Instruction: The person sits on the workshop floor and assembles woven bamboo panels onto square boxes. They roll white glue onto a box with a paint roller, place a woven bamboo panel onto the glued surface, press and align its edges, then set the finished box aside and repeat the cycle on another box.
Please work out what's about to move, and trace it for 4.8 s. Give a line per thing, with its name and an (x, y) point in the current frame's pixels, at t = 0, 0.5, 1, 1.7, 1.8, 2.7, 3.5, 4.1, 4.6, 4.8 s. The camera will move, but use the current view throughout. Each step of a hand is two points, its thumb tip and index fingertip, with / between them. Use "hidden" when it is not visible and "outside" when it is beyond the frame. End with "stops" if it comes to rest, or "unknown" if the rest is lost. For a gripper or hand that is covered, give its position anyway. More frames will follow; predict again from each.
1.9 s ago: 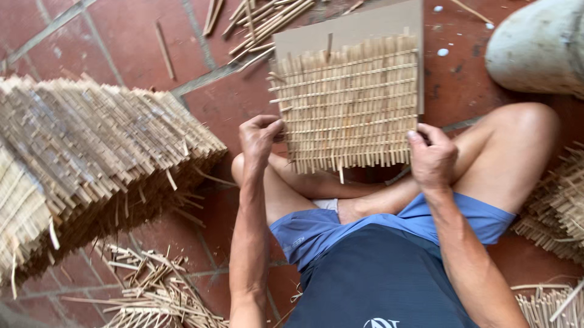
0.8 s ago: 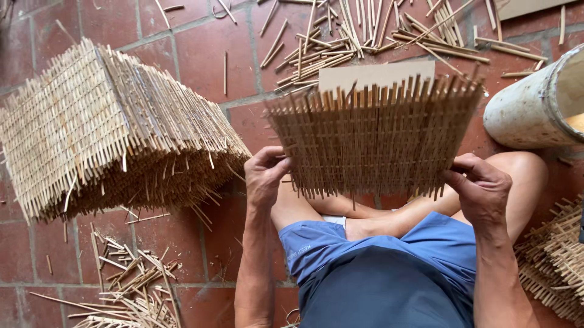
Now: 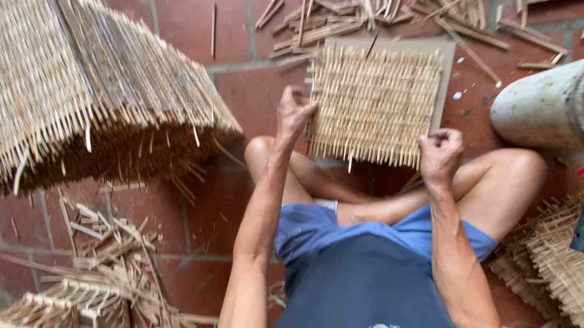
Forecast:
woven bamboo panel: (374, 107) (381, 94) (376, 81) stops
left hand: (314, 104)/(301, 94) (407, 106)/(382, 64) (413, 96)/(378, 55) (411, 97)/(380, 57) (396, 83)/(371, 46) (411, 97)/(378, 54) (414, 92)/(388, 52) (412, 95)/(384, 53) (400, 93)/(379, 58) (394, 87)/(377, 56)
right hand: (421, 138)/(436, 134) (433, 130)/(445, 129) (334, 62)/(348, 64) (325, 64)/(328, 67) (321, 76)/(325, 73) (312, 73)/(316, 77) (334, 15)/(343, 19) (340, 51)/(326, 57) (337, 81)/(318, 88) (330, 78)/(317, 89)

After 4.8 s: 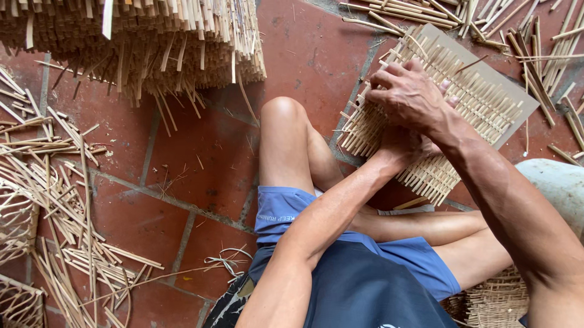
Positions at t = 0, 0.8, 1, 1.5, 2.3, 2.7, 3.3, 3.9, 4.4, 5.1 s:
woven bamboo panel: (429, 120) (428, 120) (429, 119) (424, 124) (417, 123) (418, 136) (402, 143) (398, 141) (398, 138) (405, 134)
brown cardboard board: (451, 104) (451, 104) (451, 104) (451, 104) (451, 104) (451, 104) (417, 136) (412, 133) stops
left hand: (437, 135)/(440, 96) (433, 131)/(422, 96) (440, 135)/(423, 98) (436, 148)/(430, 100) (447, 155)/(442, 97) (418, 130)/(430, 108) (347, 115)/(342, 97) (345, 110)/(342, 107) (343, 103)/(341, 105) (346, 112)/(343, 110)
right hand: (385, 93)/(365, 97) (397, 92)/(405, 90) (379, 81)/(385, 82) (376, 95)/(389, 90) (483, 125)/(485, 109) (445, 171)/(458, 171) (448, 188)/(448, 185) (436, 183)/(434, 180) (438, 177)/(438, 175) (440, 170)/(440, 168)

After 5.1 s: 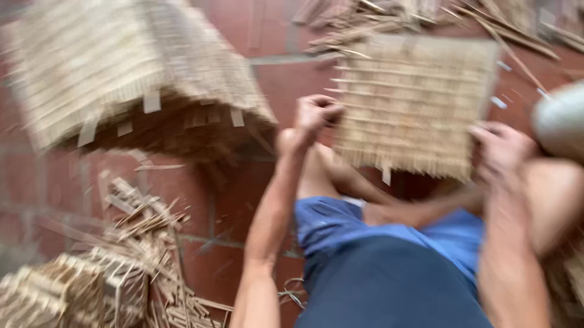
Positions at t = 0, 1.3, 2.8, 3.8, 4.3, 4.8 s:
woven bamboo panel: (411, 108) (95, 21) hidden hidden hidden hidden
brown cardboard board: hidden (420, 84) (420, 84) (394, 106) (399, 106) (410, 103)
left hand: (343, 106)/(342, 106) (38, 57)/(39, 54) (179, 121)/(136, 107) (335, 135)/(332, 125) (342, 133)/(336, 121) (352, 131)/(344, 115)
right hand: (473, 131)/(473, 130) outside outside outside outside outside

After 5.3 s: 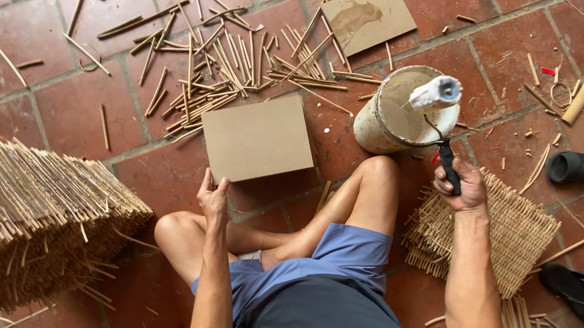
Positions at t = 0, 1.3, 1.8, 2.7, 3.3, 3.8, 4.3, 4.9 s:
brown cardboard board: (257, 139) (257, 141) (258, 141) (265, 127) (259, 125) (255, 127) stops
paint roller with black handle: (436, 126) (450, 125) (434, 135) (286, 117) (296, 105) (272, 94) (252, 94) (319, 100)
left hand: (227, 178)/(208, 167) (226, 179)/(209, 167) (228, 180)/(209, 168) (237, 168)/(226, 159) (235, 172)/(227, 163) stops
right hand: (459, 160)/(443, 157) (446, 163)/(455, 161) (448, 169)/(427, 166) (317, 130)/(310, 116) (324, 100)/(320, 92) (300, 90)/(295, 81) (274, 86)/(273, 80) (344, 102)/(338, 89)

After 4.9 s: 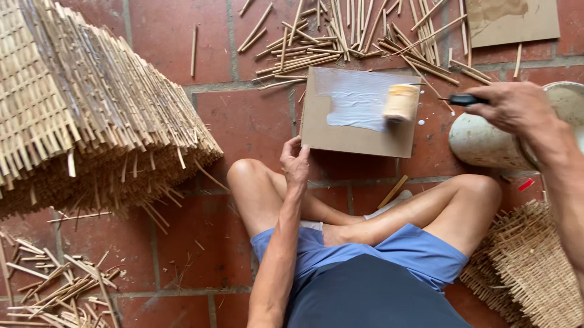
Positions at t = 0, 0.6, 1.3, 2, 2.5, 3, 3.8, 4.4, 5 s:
brown cardboard board: (360, 112) (359, 115) (351, 125) stops
paint roller with black handle: (429, 96) (443, 115) (408, 137) (344, 134) (318, 94) (313, 109) (393, 157) (412, 173) (353, 80)
left hand: (306, 145)/(301, 135) (300, 145)/(297, 135) (278, 157)/(277, 145) (270, 151)/(275, 141) (269, 152)/(275, 141) (267, 152)/(273, 141) (256, 160)/(261, 150) (257, 159)/(264, 149) (266, 152)/(273, 144)
right hand: (464, 108)/(461, 91) (481, 123)/(482, 113) (450, 143)/(451, 139) (373, 152)/(380, 146) (310, 118)/(315, 117) (302, 129)/(308, 128) (377, 180)/(381, 172) (413, 199)/(416, 187) (375, 88)/(368, 81)

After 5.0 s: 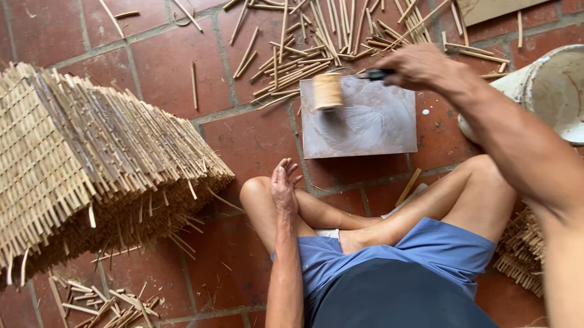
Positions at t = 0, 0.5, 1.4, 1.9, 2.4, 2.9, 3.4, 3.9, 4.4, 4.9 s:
paint roller with black handle: (351, 80) (416, 129) outside (555, 174) (580, 189) stops
woven bamboo panel: (565, 245) (565, 245) (565, 245) (565, 245) (565, 245) (565, 245) (565, 245) (568, 252) (573, 255) hidden
left hand: (279, 165)/(285, 155) (277, 167)/(282, 158) (301, 167)/(303, 147) (282, 172)/(282, 155) (279, 175)/(280, 159) (301, 170)/(302, 160) (299, 183)/(295, 159) (293, 181)/(288, 160) (293, 185)/(290, 160) (291, 182)/(276, 158)
right hand: (376, 84)/(368, 77) (447, 137)/(438, 124) (567, 190)/(575, 178) (507, 203)/(543, 191) outside outside outside outside outside unknown

